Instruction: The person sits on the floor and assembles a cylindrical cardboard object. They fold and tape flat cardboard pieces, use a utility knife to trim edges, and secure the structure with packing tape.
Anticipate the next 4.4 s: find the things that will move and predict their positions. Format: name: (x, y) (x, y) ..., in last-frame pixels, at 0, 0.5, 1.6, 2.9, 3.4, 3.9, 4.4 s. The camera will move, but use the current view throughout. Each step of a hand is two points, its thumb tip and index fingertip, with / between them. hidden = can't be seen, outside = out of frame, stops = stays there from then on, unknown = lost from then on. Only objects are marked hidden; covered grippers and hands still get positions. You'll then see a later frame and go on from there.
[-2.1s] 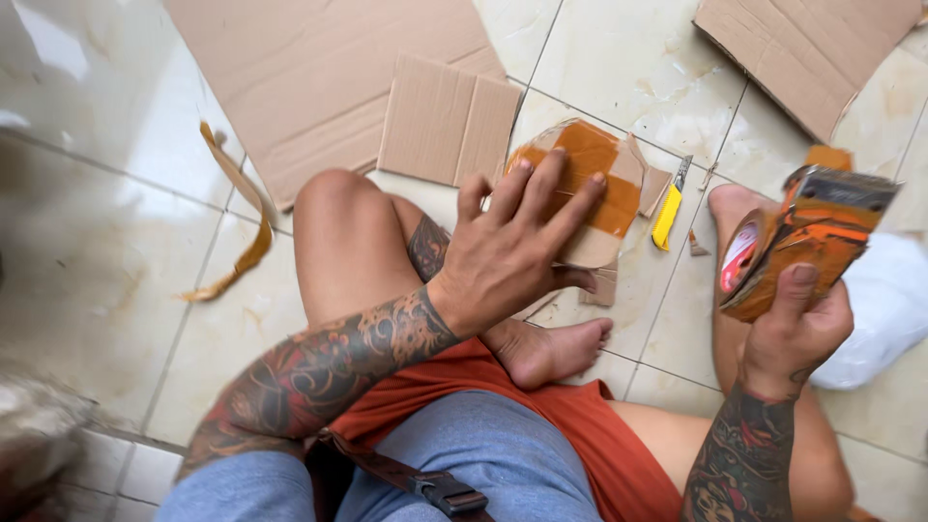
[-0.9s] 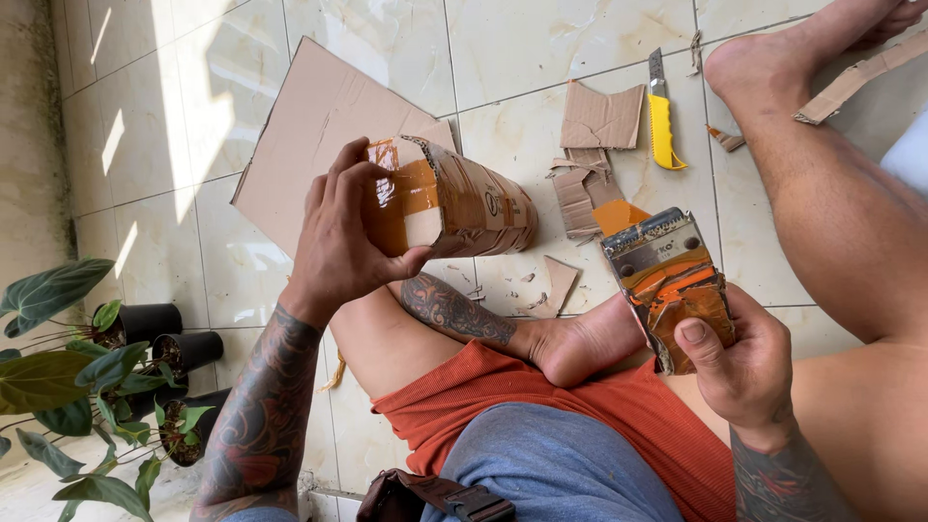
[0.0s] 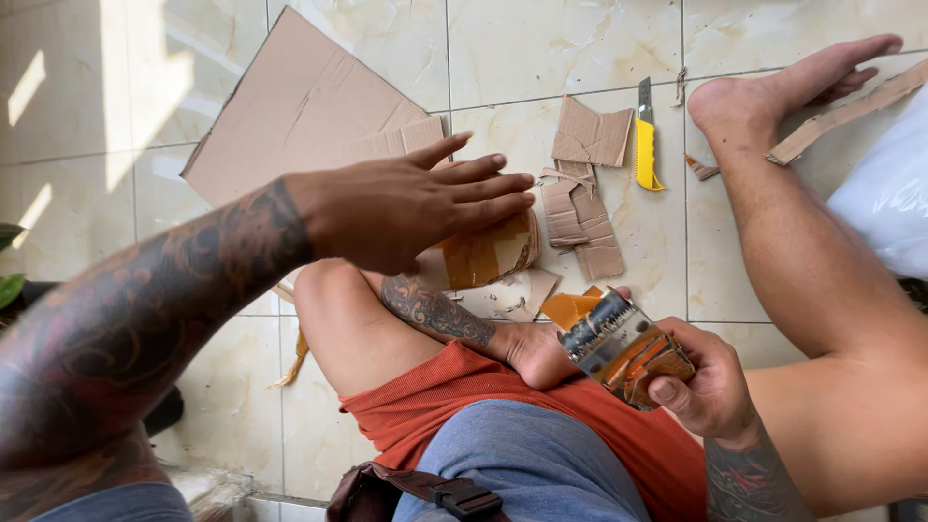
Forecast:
orange tape dispenser: (624, 348) (595, 377) (541, 422) (569, 390) (600, 409) (548, 377) (539, 372)
left hand: (420, 266)/(536, 197) (424, 275)/(534, 233) (457, 414)/(486, 382) (493, 219)/(489, 204) (554, 227)/(555, 192) (498, 210)/(493, 153) (479, 212)/(477, 149)
right hand: (662, 387)/(639, 349) (611, 438)/(618, 371) (554, 481)/(573, 411) (573, 434)/(585, 410) (601, 456)/(602, 435) (546, 420)/(568, 399) (538, 414)/(559, 398)

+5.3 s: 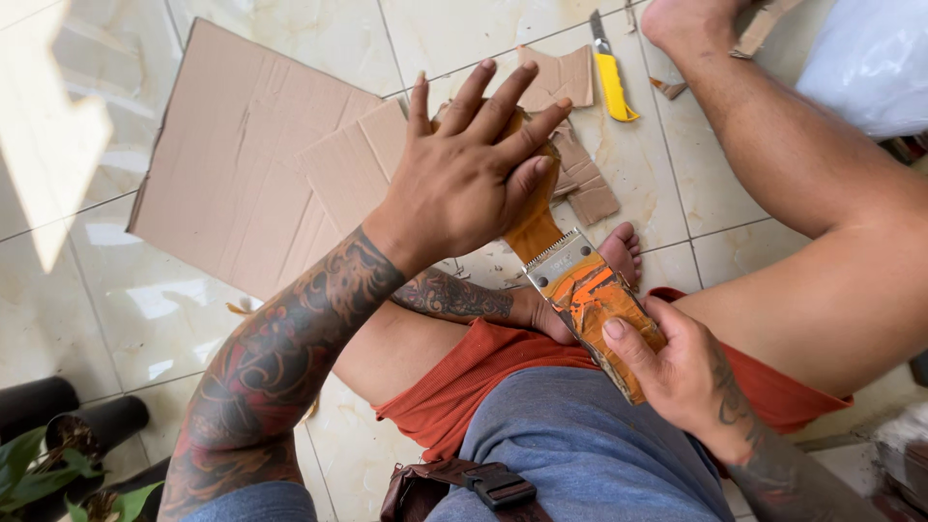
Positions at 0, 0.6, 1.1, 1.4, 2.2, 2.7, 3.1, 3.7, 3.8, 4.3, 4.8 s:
taped cardboard cylinder: (500, 160) (509, 188) (490, 186) (497, 173) (499, 164) (484, 200) (459, 192) (478, 190) (469, 192) (469, 192) (488, 193)
orange tape dispenser: (592, 304) (608, 305) (607, 289) (631, 299) (588, 224) (674, 158) (664, 166) (679, 167) stops
left hand: (543, 163)/(561, 99) (548, 185)/(546, 99) (539, 250)/(507, 82) (543, 242)/(512, 71) (551, 199)/(472, 62) (503, 243)/(454, 97) (421, 226)/(351, 122) (511, 237)/(444, 148) (512, 237)/(447, 146) (519, 235)/(459, 149) (517, 257)/(451, 151)
right hand: (610, 327)/(620, 325) (623, 317)/(651, 320) (628, 303)/(656, 307) (640, 307)/(659, 305) (631, 267)/(689, 271) (656, 174)/(695, 160) (607, 161)/(655, 156) (528, 222)/(524, 145) (524, 196)/(501, 151) (519, 181)/(494, 139) (531, 122)/(567, 108)

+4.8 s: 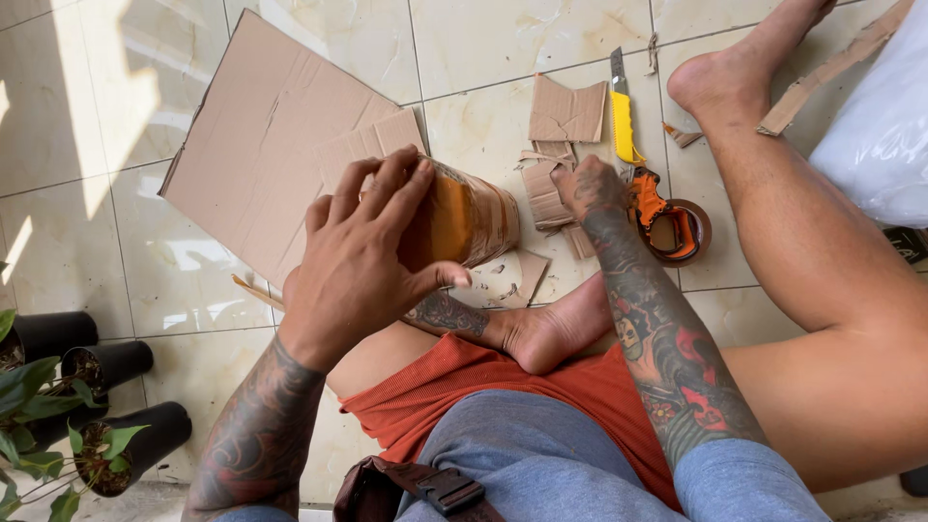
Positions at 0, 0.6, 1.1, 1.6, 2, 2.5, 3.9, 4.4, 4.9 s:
taped cardboard cylinder: (450, 220) (435, 214) (433, 205) (450, 192) (466, 198) (432, 191) (438, 258) stops
orange tape dispenser: (667, 220) (667, 220) (667, 220) (667, 220) (667, 220) (667, 220) (561, 389) (626, 335) (660, 134)
small cardboard scrap: (545, 194) (500, 186) (517, 193) (479, 160) (424, 241) (569, 225) (535, 269) stops
left hand: (467, 286)/(423, 175) (417, 191)/(409, 156) (411, 186)/(393, 151) (403, 187)/(387, 139) (391, 196)/(396, 154) (368, 148)/(391, 121) (492, 358)/(475, 347) (443, 181)/(420, 189) (614, 80)/(602, 61)
right hand: (526, 152)/(566, 142) (507, 170)/(501, 192) (513, 181)/(521, 199) (516, 164)/(523, 146) (455, 226)/(429, 207) (554, 207)/(566, 202) (575, 447)/(598, 370) (631, 354)/(650, 328) (616, 45)/(688, 45)

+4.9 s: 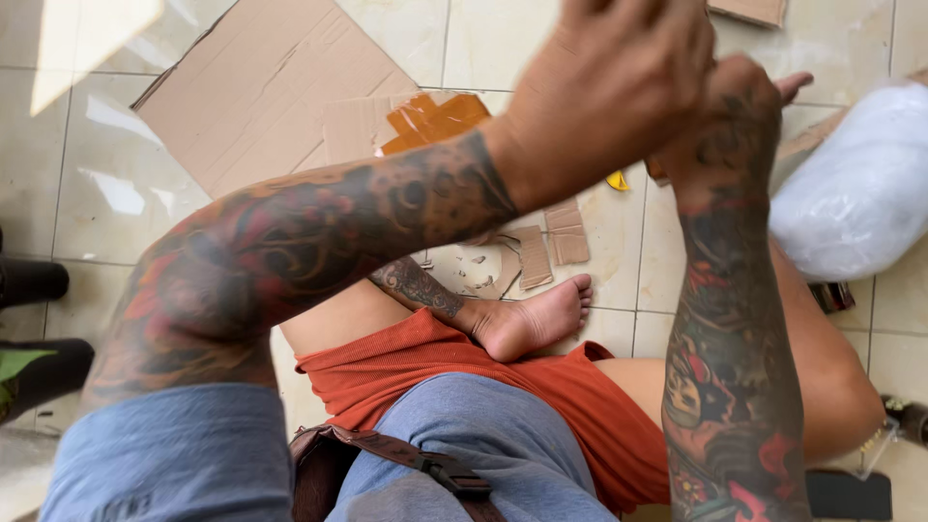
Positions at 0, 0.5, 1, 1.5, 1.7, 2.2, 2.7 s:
orange tape dispenser: (661, 162) (636, 156) (635, 238) (630, 229) stops
strip of brown packing tape: (534, 197) (550, 196) (573, 194) (544, 201) (507, 222) (482, 224) (492, 209)
right hand: (645, 76)/(699, 94) (626, 59)/(714, 48) (679, 33)/(775, 11) (612, 242)/(592, 210) (554, 273)/(561, 268) (527, 260)/(530, 257) (531, 240)/(535, 238)

